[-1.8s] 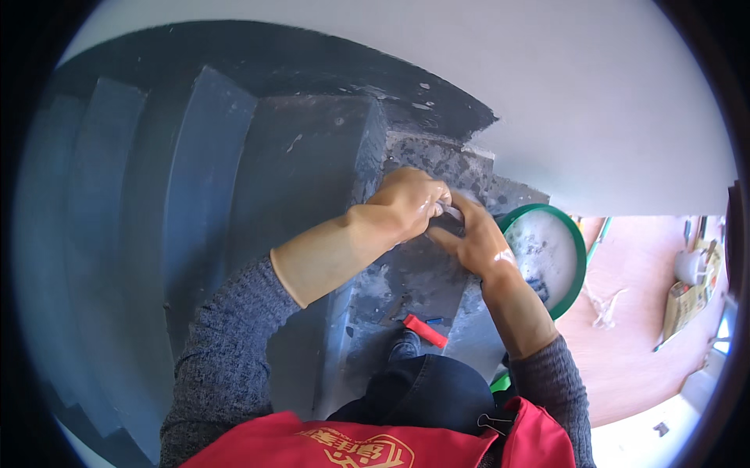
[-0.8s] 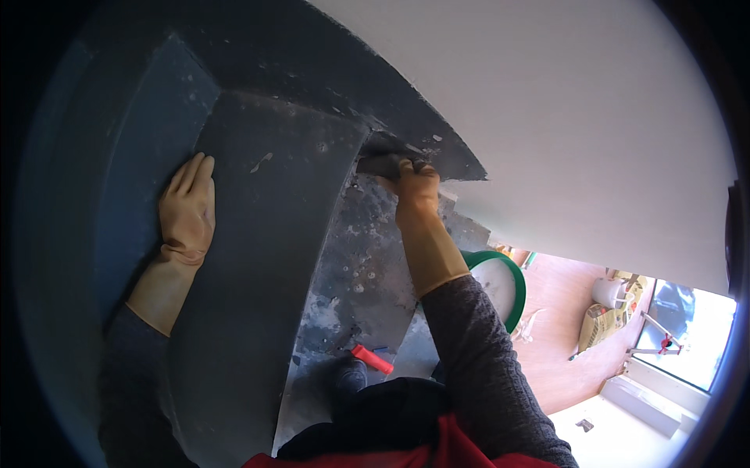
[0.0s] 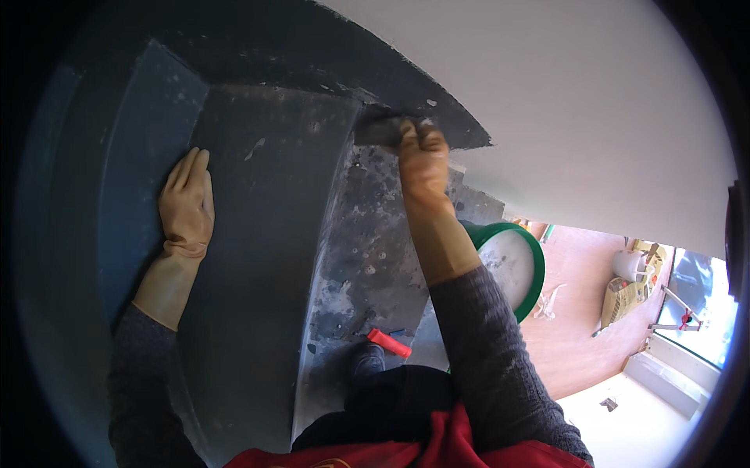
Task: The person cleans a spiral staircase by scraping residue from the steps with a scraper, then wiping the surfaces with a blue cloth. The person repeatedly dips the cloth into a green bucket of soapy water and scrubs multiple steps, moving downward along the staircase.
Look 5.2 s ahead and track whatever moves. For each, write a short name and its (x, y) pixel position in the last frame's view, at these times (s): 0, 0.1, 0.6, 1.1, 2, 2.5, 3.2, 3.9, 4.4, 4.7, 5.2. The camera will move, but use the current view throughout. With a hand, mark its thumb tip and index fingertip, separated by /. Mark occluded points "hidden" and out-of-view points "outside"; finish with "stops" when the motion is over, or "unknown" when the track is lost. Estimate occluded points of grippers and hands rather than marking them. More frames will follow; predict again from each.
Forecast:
gray square abrasive pad: (387, 131) (386, 126) (381, 138) (388, 129) (374, 89) (389, 98) (328, 71) (312, 79) (395, 183) (402, 199) (316, 87)
left hand: (203, 170)/(202, 151) (205, 172)/(203, 153) (201, 169)/(200, 150) (201, 170)/(200, 153) (203, 169)/(202, 152) (205, 168)/(204, 150) (210, 170)/(206, 151) (209, 166)/(208, 148) (401, 208)/(370, 163) (397, 204)/(389, 189) (310, 101)/(299, 103)
right hand: (405, 121)/(395, 124) (403, 120)/(393, 124) (397, 125)/(391, 130) (410, 125)/(400, 127) (355, 101)/(360, 100) (385, 112)/(391, 104) (340, 102)/(343, 96) (305, 99)/(321, 96) (406, 199)/(394, 203) (433, 211)/(417, 205) (453, 262)/(462, 262)

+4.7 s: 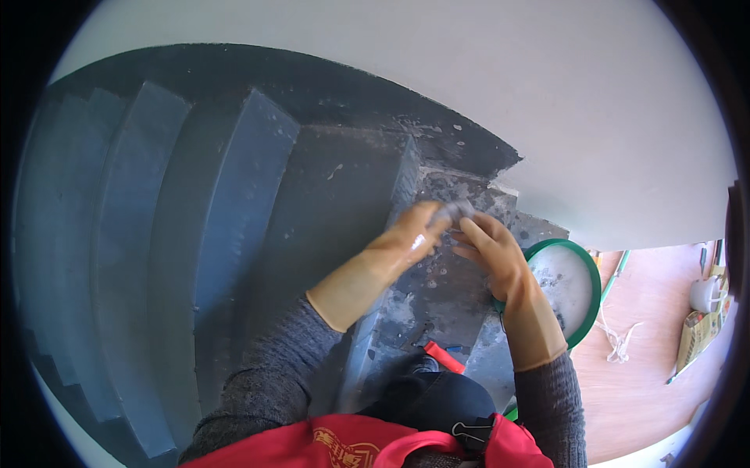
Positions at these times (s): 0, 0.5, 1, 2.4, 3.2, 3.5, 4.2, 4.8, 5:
gray square abrasive pad: (451, 213) (383, 129) (398, 134) (406, 135) (337, 104) (346, 112) (278, 89) (308, 120) (325, 148)
left hand: (447, 217)/(444, 207) (379, 141)/(371, 143) (382, 144)/(378, 141) (404, 138)/(394, 138) (331, 107)/(326, 105) (350, 117)/(336, 122) (279, 91)/(288, 97) (306, 118)/(303, 128) (316, 144)/(307, 143)
right hand: (474, 219)/(464, 217) (511, 282)/(521, 284) (511, 280)/(514, 292) (503, 278)/(508, 289) (505, 279)/(508, 290) (507, 280)/(510, 293) (514, 279)/(515, 294) (517, 277)/(518, 291) (514, 276)/(523, 275)

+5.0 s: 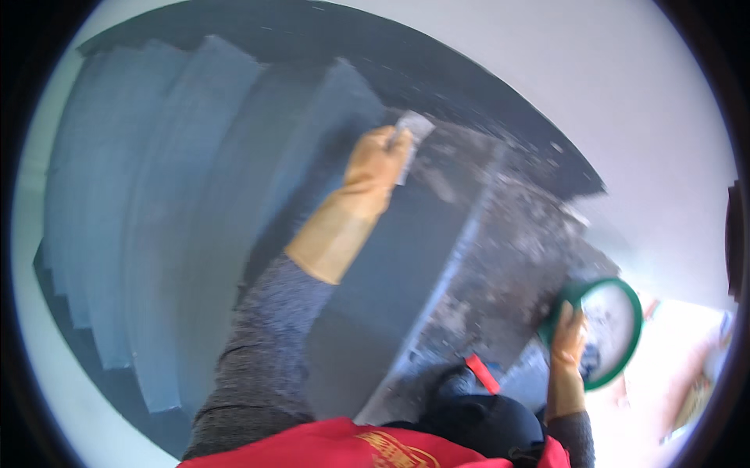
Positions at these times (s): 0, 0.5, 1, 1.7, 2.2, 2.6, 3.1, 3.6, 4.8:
gray square abrasive pad: (410, 137) (543, 235) (520, 155) (502, 152) (512, 158) (513, 165) (506, 173) stops
left hand: (404, 131)/(391, 127) (538, 242)/(527, 232) (393, 175)/(394, 158) stops
right hand: (566, 305)/(574, 306) (538, 238)/(517, 236) (504, 156)/(524, 156) (499, 151)/(510, 165) (509, 157)/(523, 172) (511, 167)/(521, 176) (507, 159)/(515, 174) (522, 162)/(522, 178) (512, 162)/(516, 177)

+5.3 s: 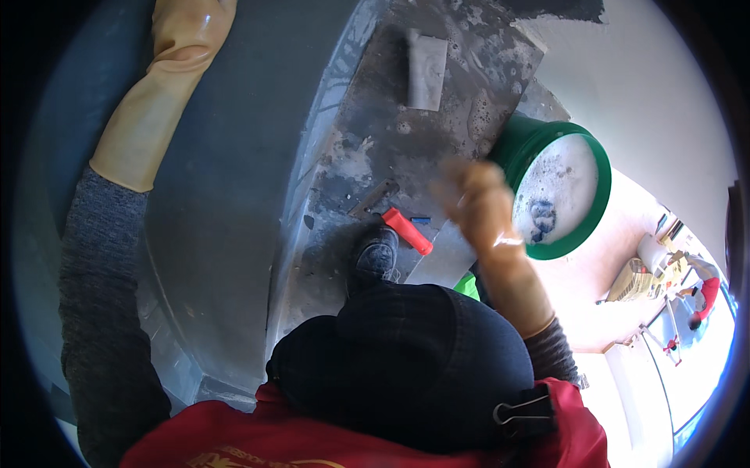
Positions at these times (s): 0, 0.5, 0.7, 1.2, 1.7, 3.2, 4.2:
red-handled scraper: (402, 227) (427, 196) (519, 25) outside outside (481, 141) (451, 214)
blue cloth: (541, 218) (541, 218) (541, 218) (541, 218) (541, 218) hidden (548, 194)
left hand: outside outside outside outside outside outside (531, 151)/(539, 142)
right hand: (434, 186)/(448, 167) (430, 212)/(442, 192) (517, 52)/(533, 32) outside outside (479, 155)/(493, 140) (555, 214)/(563, 190)

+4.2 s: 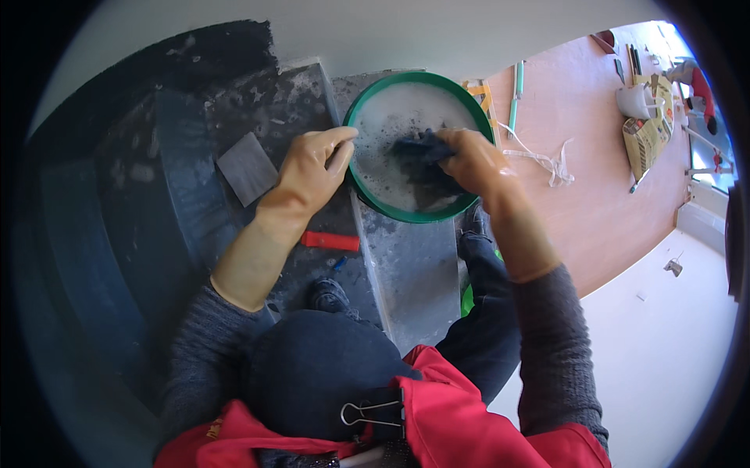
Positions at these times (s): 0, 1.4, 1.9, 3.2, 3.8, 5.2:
blue cloth: (424, 153) (412, 139) (408, 142) (401, 144) (411, 122) (411, 157)
left hand: (348, 145)/(351, 132) (394, 138)/(389, 128) (385, 147)/(392, 145) (369, 96)/(410, 107) (415, 119)/(401, 100) (405, 147)/(402, 131)
right hand: (445, 162)/(436, 136) (420, 161)/(433, 144) (408, 174)/(409, 173) (403, 164)/(403, 126) (369, 151)/(379, 137) (431, 136)/(438, 127)

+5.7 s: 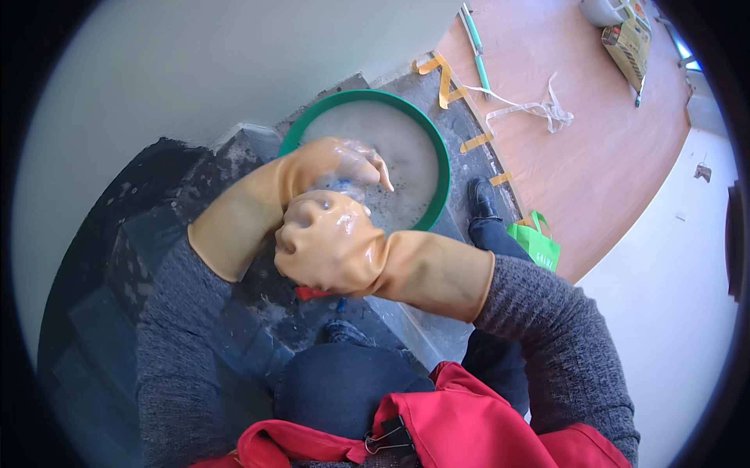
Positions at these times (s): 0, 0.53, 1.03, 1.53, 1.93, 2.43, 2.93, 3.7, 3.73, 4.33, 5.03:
blue cloth: (340, 187) (333, 198) (186, 301) (141, 376) (111, 330) (169, 461) (260, 437) (147, 310) (139, 308) (134, 259) (124, 265)
left hand: (375, 180)/(381, 186) (304, 152)/(316, 138) (182, 305)/(179, 272) (129, 380)/(116, 358) (137, 401)/(119, 416) (181, 448)/(152, 450) (271, 440)/(262, 427) (130, 320)/(130, 317) (117, 318)/(119, 314) (130, 224)/(122, 229) (111, 223)/(102, 239)
right hand: (309, 267)/(301, 260) (349, 215)/(351, 163) (145, 317)/(132, 237) (109, 397)/(103, 334) (64, 339)/(53, 299) (116, 385)/(113, 342) (135, 318)/(140, 289) (387, 181)/(383, 164) (389, 179)/(386, 162) (392, 185)/(387, 174) (393, 187)/(391, 176)

